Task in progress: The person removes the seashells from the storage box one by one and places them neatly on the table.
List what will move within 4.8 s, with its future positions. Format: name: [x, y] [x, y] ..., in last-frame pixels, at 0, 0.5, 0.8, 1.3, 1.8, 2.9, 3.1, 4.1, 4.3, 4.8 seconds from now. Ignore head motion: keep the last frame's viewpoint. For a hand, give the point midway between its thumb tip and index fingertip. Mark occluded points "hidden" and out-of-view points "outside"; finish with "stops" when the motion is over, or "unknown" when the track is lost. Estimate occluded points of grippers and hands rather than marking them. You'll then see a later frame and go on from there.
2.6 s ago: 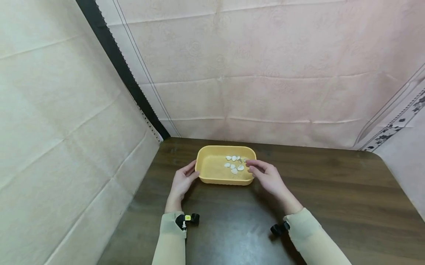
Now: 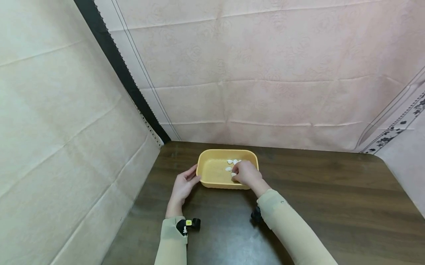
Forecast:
small white seashell: [234, 174] [233, 174] [232, 172] [233, 164] [251, 161] [268, 177] stops
right hand: [230, 177] [229, 177] [228, 174] [231, 166] [248, 162] [266, 176] stops

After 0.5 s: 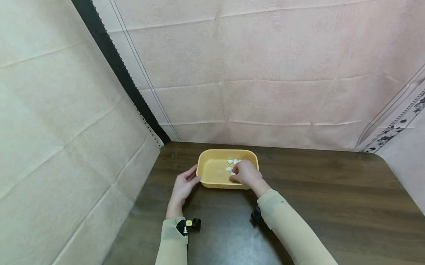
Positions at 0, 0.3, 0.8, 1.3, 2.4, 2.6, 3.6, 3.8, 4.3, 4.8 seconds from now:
small white seashell: [233, 174] [232, 172] [232, 164] [250, 161] [268, 176] stops
right hand: [229, 177] [228, 174] [230, 166] [248, 161] [266, 176] stops

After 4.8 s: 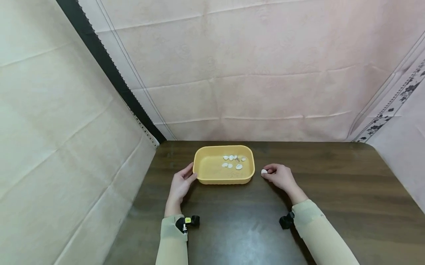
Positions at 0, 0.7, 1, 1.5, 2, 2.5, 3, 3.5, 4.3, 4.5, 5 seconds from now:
small white seashell: [239, 167] [239, 167] [239, 167] [239, 167] [239, 167] [239, 167] [239, 167] [239, 167] [233, 167] stops
right hand: [261, 172] [262, 173] [262, 172] [262, 173] [263, 173] [262, 167] [240, 157] [231, 159] [229, 163] [230, 162] [230, 168]

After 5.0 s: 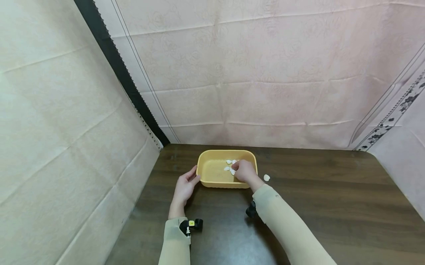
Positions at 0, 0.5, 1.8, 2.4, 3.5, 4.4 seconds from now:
small white seashell: [233, 172] [231, 173] [228, 168] [228, 169] [226, 169] [236, 163]
right hand: [233, 171] [230, 174] [226, 170] [227, 171] [224, 170] [234, 164]

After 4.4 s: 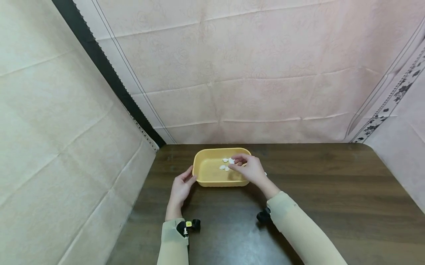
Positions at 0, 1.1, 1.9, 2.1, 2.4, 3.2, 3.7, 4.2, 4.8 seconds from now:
small white seashell: [231, 161] [268, 174] stops
right hand: [229, 163] [266, 175] stops

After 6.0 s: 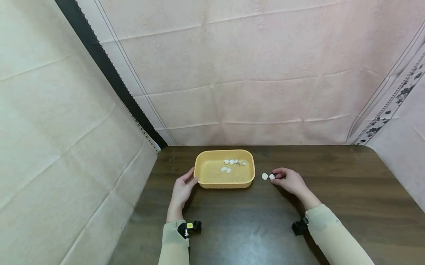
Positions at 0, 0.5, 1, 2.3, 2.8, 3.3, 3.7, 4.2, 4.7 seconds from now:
right hand: [270, 176] [257, 163] [231, 165] [223, 169] stops

